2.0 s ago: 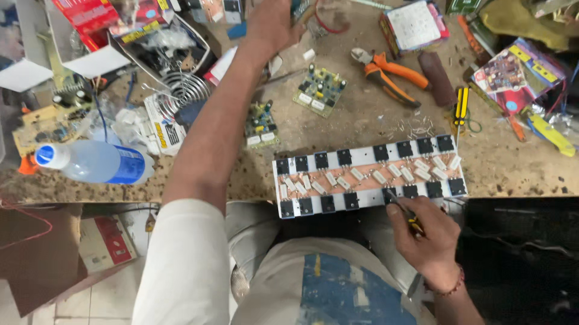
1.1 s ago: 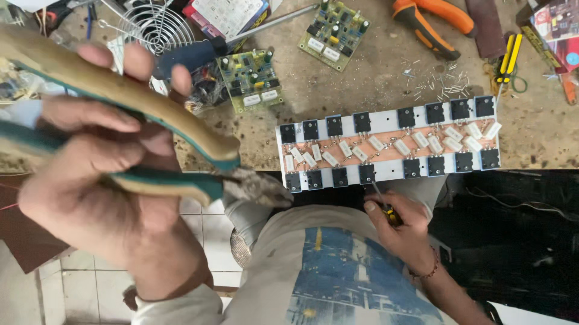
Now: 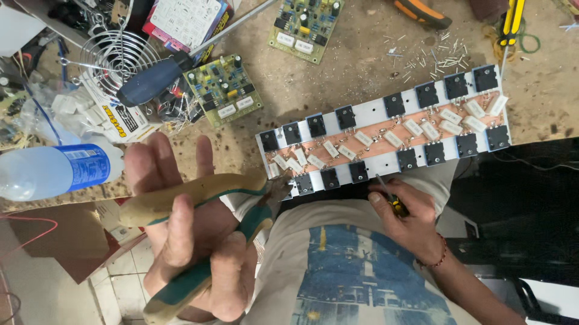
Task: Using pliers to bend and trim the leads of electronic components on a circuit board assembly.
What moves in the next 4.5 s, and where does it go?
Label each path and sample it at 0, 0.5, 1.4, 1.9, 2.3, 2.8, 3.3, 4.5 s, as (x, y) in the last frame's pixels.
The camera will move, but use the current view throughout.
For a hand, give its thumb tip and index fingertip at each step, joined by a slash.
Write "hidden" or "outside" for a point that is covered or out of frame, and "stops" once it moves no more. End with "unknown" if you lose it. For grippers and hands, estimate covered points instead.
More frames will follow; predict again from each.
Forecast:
pliers with tan and green handles: (215, 221) (244, 226) (260, 217) (240, 203) (256, 248) (234, 195) (248, 218) (270, 228)
heatsink with transistor circuit board: (385, 134) (390, 132) (393, 126) (388, 129) (384, 133) (393, 124) (390, 118) (398, 112)
small yellow and black screwdriver: (392, 199) (390, 197) (407, 176) (405, 176) (405, 176) (401, 186) (302, 125) (304, 122)
left hand: (218, 230)/(185, 203) (256, 226)/(257, 213) (279, 214)/(273, 165) (270, 207)/(244, 164) (290, 246)/(236, 169) (264, 196)/(246, 143) (276, 222)/(249, 147) (293, 235)/(257, 174)
right hand: (373, 195)/(373, 189) (374, 197)/(372, 190) (376, 172)/(381, 178) (374, 171)/(381, 178) (374, 171)/(381, 179) (373, 177)/(371, 182) (314, 112)/(316, 100) (314, 113)/(314, 93)

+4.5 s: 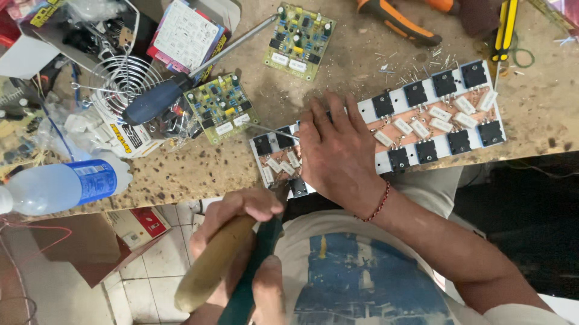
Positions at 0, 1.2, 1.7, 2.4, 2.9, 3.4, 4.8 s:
pliers with tan and green handles: (242, 253) (226, 224) (218, 230) (225, 226) (234, 217) (226, 212) (216, 219)
small yellow and black screwdriver: (294, 138) (291, 135) (295, 136) (295, 137) (296, 138) (295, 137) (361, 172)
left hand: (263, 261)/(233, 199) (253, 229)/(207, 174) (233, 232)/(243, 205) (250, 220)/(221, 172) (257, 224)/(221, 159) (260, 200)/(237, 167) (237, 217)/(236, 189)
right hand: (304, 129)/(304, 110) (306, 127)/(305, 112) (303, 125)/(307, 110) (303, 127)/(306, 108) (305, 127)/(307, 108) (305, 127)/(307, 108) (353, 159)/(346, 138)

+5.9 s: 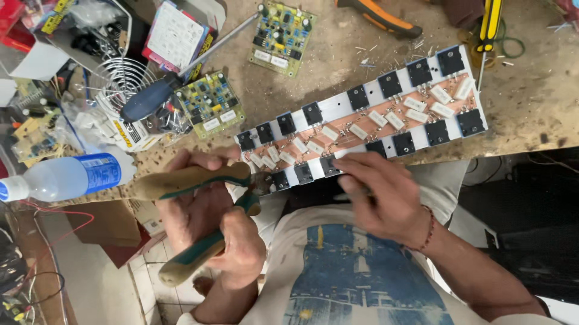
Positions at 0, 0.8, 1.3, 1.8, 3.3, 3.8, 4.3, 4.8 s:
pliers with tan and green handles: (208, 206) (203, 214) (183, 185) (176, 92) (172, 52) (182, 50) (160, 38) (151, 37)
heatsink with transistor circuit board: (362, 124) (353, 133) (353, 132) (361, 111) (298, 109) (310, 103) (307, 96) (266, 87)
small yellow and black screwdriver: (366, 191) (363, 190) (343, 198) (340, 191) (329, 183) (324, 180) (321, 176) (304, 176)
left hand: (222, 203)/(184, 160) (221, 213)/(198, 173) (202, 180)/(170, 140) (186, 78)/(161, 61) (177, 8)/(173, 25) (189, 28)/(184, 3) (175, 28)/(176, 27) (164, 35)/(167, 33)
right hand: (348, 177)/(341, 166) (345, 189)/(331, 189) (320, 197)/(315, 189) (305, 197)/(306, 181) (296, 185)/(306, 161) (292, 186)/(300, 155) (288, 186)/(296, 157) (270, 184)/(292, 150)

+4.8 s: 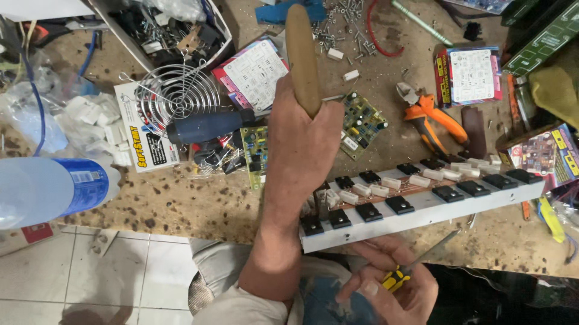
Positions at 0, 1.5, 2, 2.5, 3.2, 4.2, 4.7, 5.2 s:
pliers with tan and green handles: (308, 95) (297, 108) (304, 183) (309, 242) (311, 259) (210, 220) (204, 212) (196, 214)
heatsink with transistor circuit board: (421, 197) (436, 207) (435, 237) (435, 246) (437, 238) (418, 230) (400, 222) (406, 226)
small yellow and black screwdriver: (401, 274) (401, 241) (397, 262) (390, 282) (404, 284) (420, 305) (401, 294) (387, 286)
left hand: (333, 105)/(324, 99) (330, 109)/(322, 98) (333, 184)/(338, 178) (340, 252)/(352, 244) (340, 278)/(361, 259) (218, 224)/(223, 219) (242, 227)/(227, 216) (341, 282)/(341, 259)
right hand: (368, 275)/(366, 235) (378, 225)/(376, 248) (371, 258)/(368, 258) (368, 269)/(361, 289) (377, 272)/(368, 266) (397, 276)/(397, 267) (375, 272)/(376, 266) (363, 269)/(360, 262)

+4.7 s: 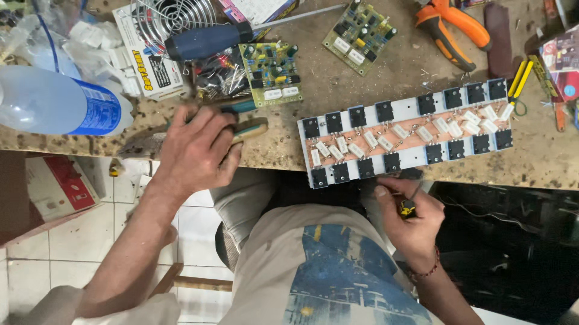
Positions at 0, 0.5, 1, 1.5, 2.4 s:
heatsink with transistor circuit board: (405, 134) (410, 132) (421, 129) (451, 109) (413, 83)
small yellow and black screwdriver: (408, 204) (395, 202) (393, 192) (417, 174) (379, 159)
left hand: (243, 144)/(229, 136) (342, 184)/(339, 160) (351, 181)/(350, 158) (336, 140)/(322, 114) (314, 65)/(311, 66)
right hand: (381, 187)/(382, 180) (370, 188)/(367, 182) (364, 185)/(363, 175) (386, 168)/(391, 144) (381, 164)/(379, 150)

